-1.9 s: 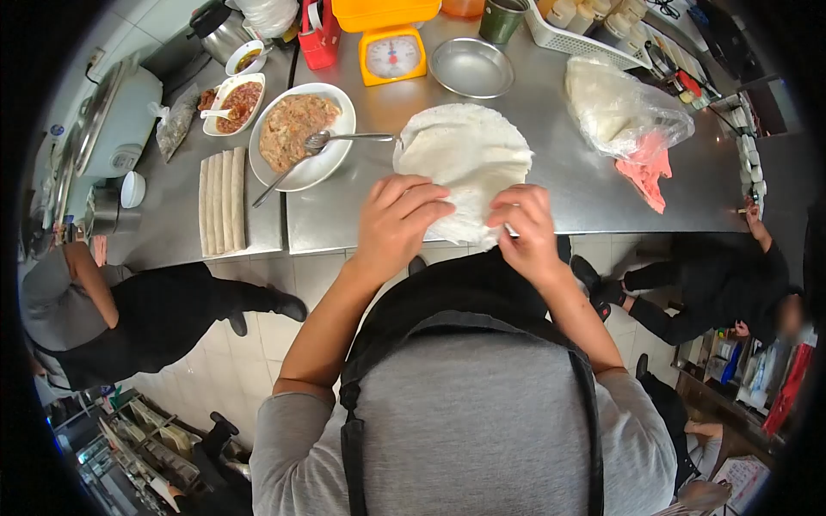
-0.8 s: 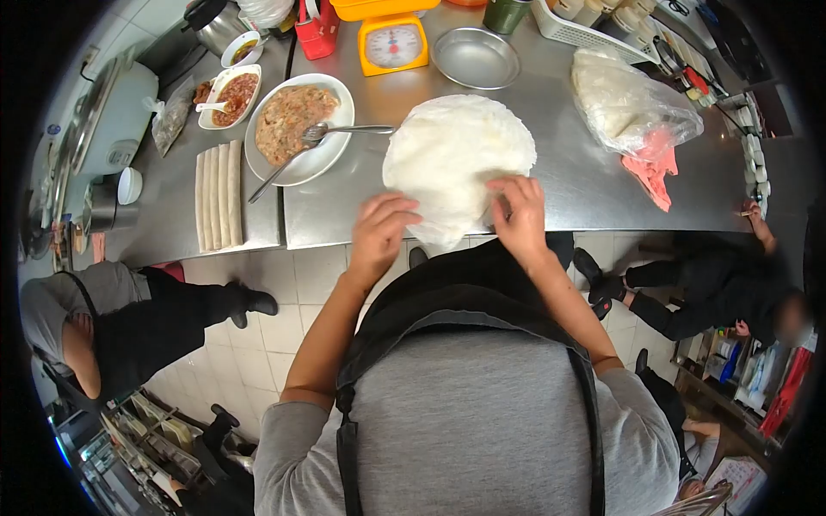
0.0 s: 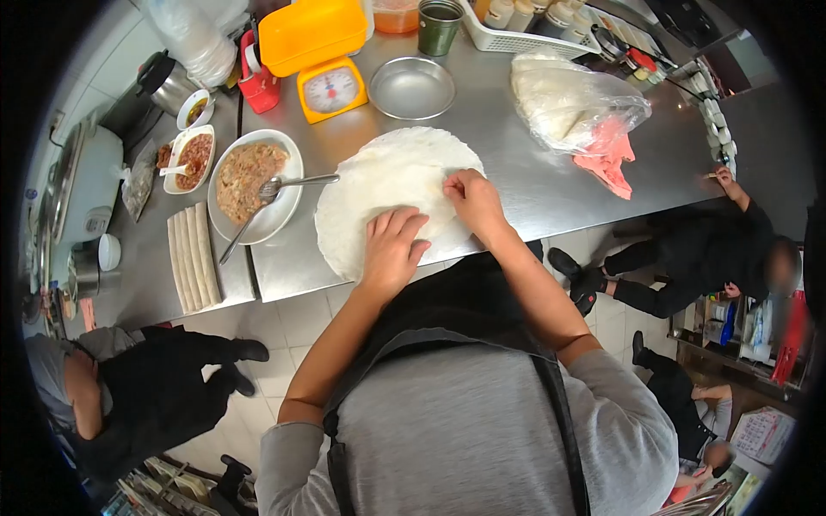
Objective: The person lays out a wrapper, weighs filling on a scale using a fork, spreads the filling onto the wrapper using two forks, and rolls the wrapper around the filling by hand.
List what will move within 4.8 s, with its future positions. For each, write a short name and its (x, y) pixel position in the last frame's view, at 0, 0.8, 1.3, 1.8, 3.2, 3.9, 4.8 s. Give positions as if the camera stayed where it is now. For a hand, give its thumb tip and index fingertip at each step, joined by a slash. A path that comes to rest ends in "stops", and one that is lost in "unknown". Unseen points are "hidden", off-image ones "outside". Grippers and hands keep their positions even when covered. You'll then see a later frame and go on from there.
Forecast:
round white wrapper: (381, 206) (371, 203) (372, 200) (371, 201) (299, 205) (414, 220) (388, 211)
round white wrapper: (432, 178) (428, 191) (431, 188) (431, 187) (479, 205) (570, 96) (560, 97)
left hand: (424, 244)/(426, 220) (386, 243)/(396, 230) (429, 245)/(435, 231) (425, 242)/(427, 238) (280, 284)/(288, 224) (377, 247)/(375, 220) (356, 263)/(353, 247)
right hand: (449, 190)/(450, 186) (453, 234)/(443, 216) (444, 233)/(438, 209) (443, 228)/(438, 211) (533, 201)/(520, 169) (583, 130)/(584, 116) (457, 249)/(443, 240)

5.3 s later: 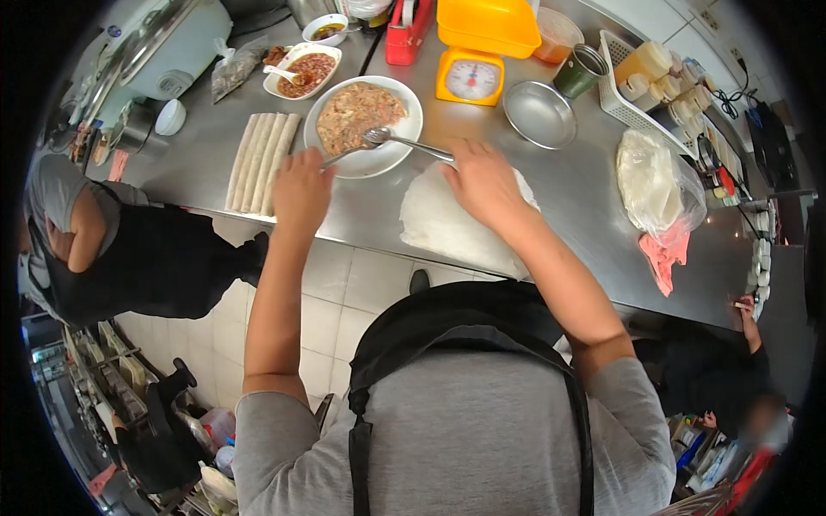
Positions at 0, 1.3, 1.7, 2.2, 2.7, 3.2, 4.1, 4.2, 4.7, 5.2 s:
metal fork: (416, 144) (508, 196) (528, 206) (593, 229) (585, 167) (601, 229) (600, 227) (599, 227) (590, 222) (592, 223)
metal spoon: (345, 154) (336, 131) (339, 141) (328, 138) (453, 0) outside (366, 122) (360, 124) (358, 165) outside
portion of minced meat filling: hidden hidden (357, 139) (361, 129) (475, 4) (476, 21) stops
left hand: (330, 170)/(319, 163) (304, 165)/(325, 139) (310, 172)/(329, 150) (307, 153)/(324, 140) (419, 17)/(442, 2) (441, 11)/(458, 0) (340, 147)/(365, 124) (332, 150)/(355, 126) (318, 175)/(334, 157) (425, 16)/(448, 0)
right hand: (447, 168)/(447, 144) (515, 228)/(512, 236) (530, 232)/(526, 238) (585, 258)/(577, 259) (587, 194)/(587, 181) (596, 256)/(596, 247) (593, 253)/(596, 246) stops

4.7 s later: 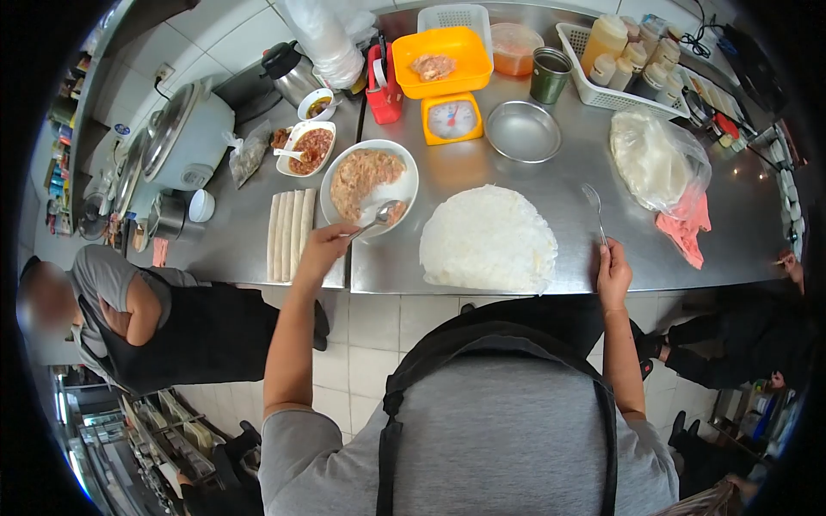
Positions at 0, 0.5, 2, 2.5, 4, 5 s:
metal spoon: (370, 224) (410, 55) (370, 130) (372, 184) (348, 109) (415, 50)
left hand: (340, 240)/(350, 221) (383, 82)/(396, 61) (342, 163)/(358, 140) (353, 211)/(369, 192) (330, 147)/(333, 127) (391, 81)/(398, 63)

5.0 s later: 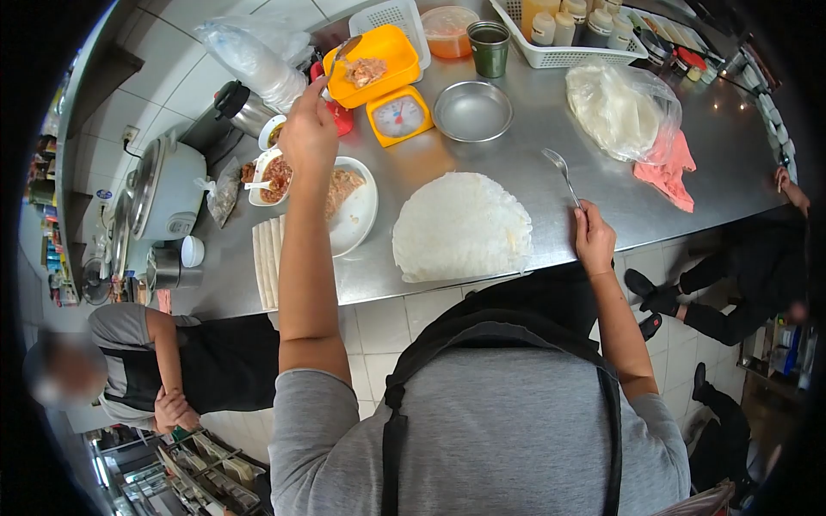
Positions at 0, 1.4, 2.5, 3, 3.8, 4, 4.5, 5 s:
metal fork: (568, 182) (407, 45) (493, 249) (498, 258) (494, 256) (500, 256) (483, 276) (471, 267)
metal spoon: (334, 63) (329, 90) (430, 252) (412, 237) (425, 259) (416, 258) (409, 255) (419, 268)
portion of minced meat filling: (365, 71) (362, 61) (456, 239) (459, 242) (457, 249) stops
left hand: (319, 100)/(322, 80) (293, 105)/(310, 96) (403, 277)/(414, 262) (390, 265)/(397, 249) (396, 285)/(406, 270) (388, 285)/(398, 272) (385, 278)/(393, 265) (391, 296)/(402, 278)
right hand: (578, 210)/(579, 204) (472, 51)/(440, 39) (527, 273)/(511, 254) (544, 288)/(523, 264) (536, 290)/(511, 265) (544, 290)/(519, 263) (531, 299)/(503, 278) (512, 291)/(488, 270)

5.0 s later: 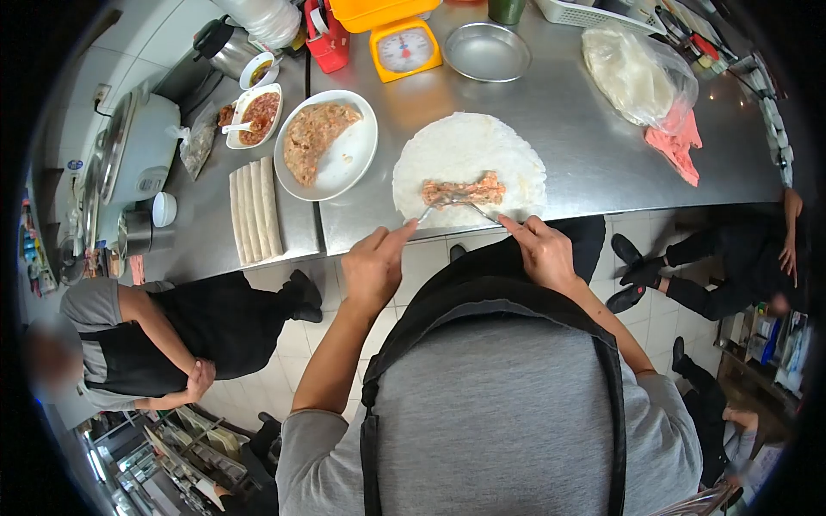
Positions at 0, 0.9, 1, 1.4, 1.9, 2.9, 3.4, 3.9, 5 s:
metal fork: (481, 213) (474, 215) (472, 216) (474, 219) (457, 216) (469, 222) (514, 217) (530, 213) (540, 197)
metal spoon: (427, 210) (419, 206) (413, 211) (403, 206) (407, 217) (401, 219) (471, 210) (465, 215) (437, 169)
left hand: (393, 242)/(407, 221) (389, 236)/(402, 221) (390, 236)/(403, 221) (378, 238)/(386, 222) (378, 248)/(389, 230) (376, 250)/(386, 232) (440, 239)/(461, 218) (437, 235)/(452, 221) (411, 202)/(424, 182)
right hand: (524, 242)/(501, 217) (521, 239)/(498, 217) (519, 239)/(495, 216) (522, 242)/(498, 221) (502, 242)/(478, 219) (515, 247)/(491, 225) (556, 246)/(538, 224) (568, 246)/(556, 226) (573, 231)/(564, 210)

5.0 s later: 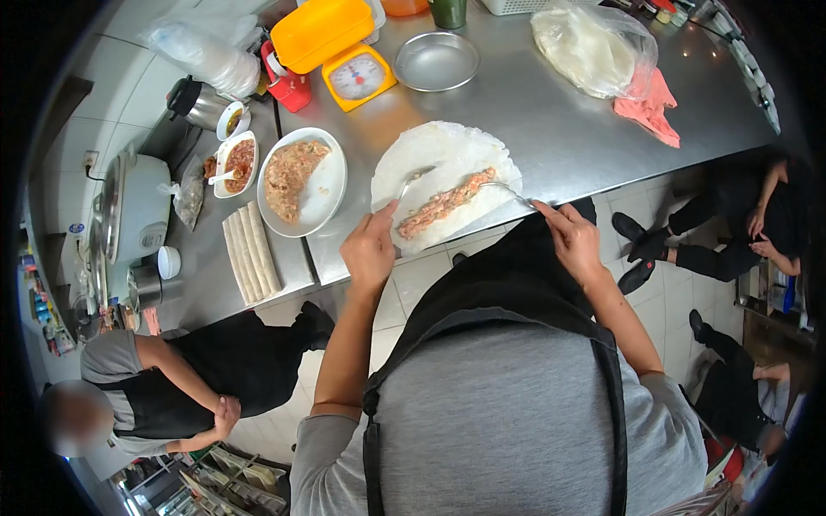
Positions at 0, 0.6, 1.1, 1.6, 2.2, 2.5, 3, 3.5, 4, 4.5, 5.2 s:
metal fork: (512, 193) (513, 190) (528, 197) (516, 192) (529, 187) (532, 188) (513, 202) (521, 192) (488, 211) (471, 212) (458, 220)
metal spoon: (405, 187) (418, 229) (444, 215) (461, 193) (472, 196) (478, 192) (442, 189) (474, 197) (426, 206) (419, 225) (392, 241)
portion of minced meat filling: (447, 203) (445, 201) (448, 198) (452, 198) (456, 199) (456, 197) (461, 194) (455, 202) (457, 198) (454, 202) (441, 205)
left hand: (386, 223)/(394, 202) (395, 259)/(405, 241) (421, 243)/(431, 224) (441, 225)/(450, 205) (444, 228)/(454, 212) (450, 226)/(460, 208) (424, 229)/(435, 206) (449, 234)/(462, 211) (406, 243)/(414, 224) (397, 261)/(407, 242) (376, 277)/(383, 255)
right hand: (553, 221)/(538, 202) (562, 213)/(532, 193) (568, 219)/(552, 200) (555, 211)/(539, 195) (566, 206)/(553, 191) (570, 207)/(558, 193) (554, 218)/(540, 204) (558, 211)/(543, 195) (529, 226)/(513, 212) (513, 226)/(497, 214) (498, 230)/(482, 218)

